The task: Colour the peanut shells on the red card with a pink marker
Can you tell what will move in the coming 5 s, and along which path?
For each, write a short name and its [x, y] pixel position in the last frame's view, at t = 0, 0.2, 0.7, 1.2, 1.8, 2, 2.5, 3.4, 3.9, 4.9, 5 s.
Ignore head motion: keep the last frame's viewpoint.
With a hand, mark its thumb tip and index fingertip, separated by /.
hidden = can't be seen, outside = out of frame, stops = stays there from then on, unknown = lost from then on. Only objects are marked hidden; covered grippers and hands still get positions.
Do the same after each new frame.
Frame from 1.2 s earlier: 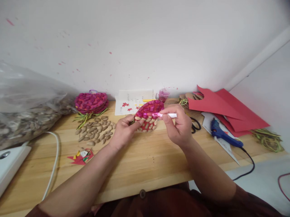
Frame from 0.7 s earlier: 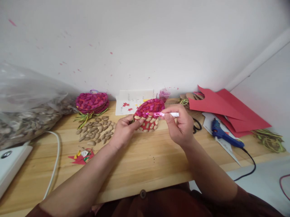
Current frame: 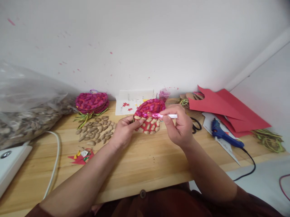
round red card ornament with peanut shells: [150, 116] [149, 116] [150, 116] [150, 115] [149, 114] [150, 115] [149, 115] [149, 116] [147, 115] [144, 116] [143, 116]
pink marker with white barrel: [162, 116] [164, 114] [163, 114] [164, 113] [164, 113] [165, 113] [164, 113] [162, 114] [165, 112] [166, 92] [166, 92]
right hand: [165, 116]/[162, 114] [165, 115]/[163, 114] [165, 114]/[162, 113] [167, 112]/[164, 112] [167, 112]/[164, 111] [168, 112]/[165, 110] [166, 113]/[164, 112] [165, 114]/[162, 113] [167, 113]/[165, 111] [165, 89]/[167, 92] [164, 89]/[167, 92]

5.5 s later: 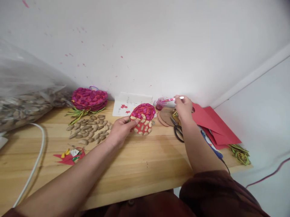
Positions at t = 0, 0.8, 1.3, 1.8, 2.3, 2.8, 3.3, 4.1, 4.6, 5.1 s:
pink marker with white barrel: [172, 99] [162, 117] [162, 117] [163, 117] [163, 117] [161, 119] [162, 119] [160, 121] [157, 121] [156, 122]
left hand: [143, 120]/[139, 122] [146, 122]/[143, 128] stops
right hand: [176, 95]/[173, 99] [165, 117]/[164, 116] [165, 117]/[163, 115] [165, 116]/[164, 115] [166, 117]/[164, 115] [163, 119]/[161, 118] [164, 119]/[162, 118] [161, 121]/[159, 121] [158, 122]/[156, 121] [157, 122]/[155, 122]

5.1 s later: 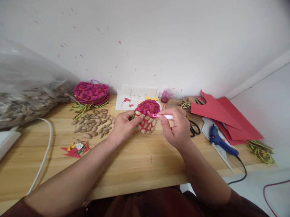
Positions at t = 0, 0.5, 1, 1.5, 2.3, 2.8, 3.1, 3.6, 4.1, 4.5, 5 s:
pink marker with white barrel: [161, 116] [163, 114] [161, 116] [161, 116] [167, 113] [168, 112] [167, 113] [167, 113] [167, 114] [166, 113] [168, 113]
left hand: [147, 115]/[145, 122] [145, 115]/[143, 119] [145, 116]/[141, 123] [145, 116]/[141, 121] [144, 114]/[140, 116] [144, 114]/[140, 116] [145, 114]/[140, 117] [145, 115]/[140, 118] [146, 115]/[141, 118] stops
right hand: [161, 116]/[160, 116] [165, 115]/[163, 114] [162, 117]/[160, 117] [161, 117]/[159, 117] [170, 112]/[168, 111] stops

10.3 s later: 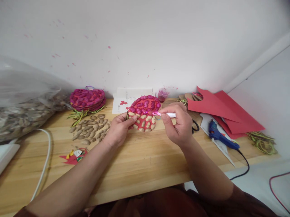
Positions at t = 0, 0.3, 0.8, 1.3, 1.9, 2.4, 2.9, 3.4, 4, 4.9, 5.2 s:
pink marker with white barrel: [164, 114] [163, 114] [162, 113] [163, 112] [162, 113] [161, 116] [162, 114] [166, 112] [166, 111] [173, 100] [174, 85]
right hand: [162, 114]/[160, 113] [162, 114]/[160, 114] [162, 115]/[159, 113] [162, 113]/[160, 113] [161, 114]/[159, 113] [159, 117]/[156, 116] [161, 115]/[158, 114] [166, 112]/[163, 111] [167, 110]/[164, 110] [178, 95]/[176, 98] [176, 80]/[176, 83]

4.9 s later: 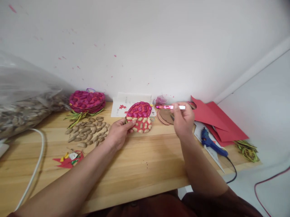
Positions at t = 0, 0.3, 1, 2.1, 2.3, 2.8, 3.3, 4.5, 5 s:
round red card ornament with peanut shells: [140, 117] [140, 118] [139, 117] [145, 127] [145, 127] [145, 132] [143, 134] [144, 143] [149, 147]
pink marker with white barrel: [170, 107] [171, 94] [166, 96] [150, 117] [150, 118] [152, 118] [157, 112] [154, 114] [160, 111]
left hand: [140, 121]/[135, 121] [142, 121]/[137, 123] [140, 120]/[136, 120] [145, 125]/[143, 124] [146, 126]/[142, 125] [144, 125]/[133, 118] [143, 126]/[134, 116] [146, 130]/[136, 124] [150, 133]/[145, 130]
right hand: [176, 104]/[173, 106] [174, 89]/[173, 92] [167, 93]/[167, 96] [153, 115]/[152, 115] [152, 117]/[151, 116] [155, 115]/[154, 116] [166, 106]/[164, 110] [159, 106]/[156, 114] [161, 105]/[162, 111]

